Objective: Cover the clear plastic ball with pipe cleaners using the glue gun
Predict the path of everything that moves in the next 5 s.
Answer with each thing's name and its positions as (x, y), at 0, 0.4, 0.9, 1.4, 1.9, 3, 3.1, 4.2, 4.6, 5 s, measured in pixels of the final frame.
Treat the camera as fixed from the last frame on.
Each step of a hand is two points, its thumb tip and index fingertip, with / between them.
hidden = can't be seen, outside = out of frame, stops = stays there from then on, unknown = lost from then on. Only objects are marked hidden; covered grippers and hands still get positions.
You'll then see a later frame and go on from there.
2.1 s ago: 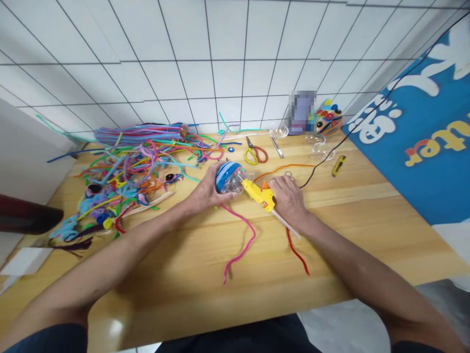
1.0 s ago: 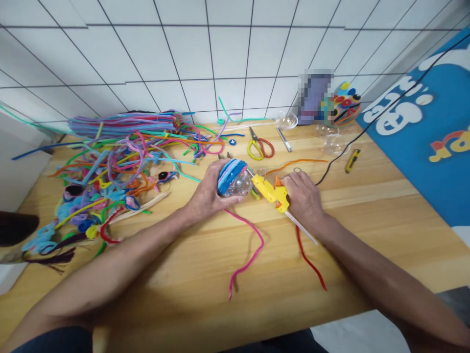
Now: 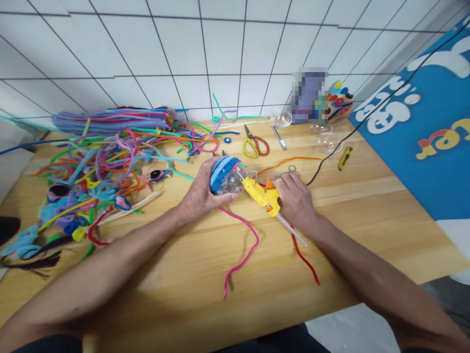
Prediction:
yellow hot glue gun: (262, 195) (278, 182) (299, 162) (280, 182) (268, 199) (267, 199) (268, 197) (269, 198) (268, 195) (270, 194)
right hand: (273, 191)/(268, 190) (270, 190)/(268, 179) (287, 175)/(282, 171) (275, 185)/(269, 171) (273, 190)/(258, 179) (273, 191)/(258, 179) (273, 191)/(259, 179) (270, 195)/(260, 179) (268, 197)/(259, 179) (272, 189)/(260, 178)

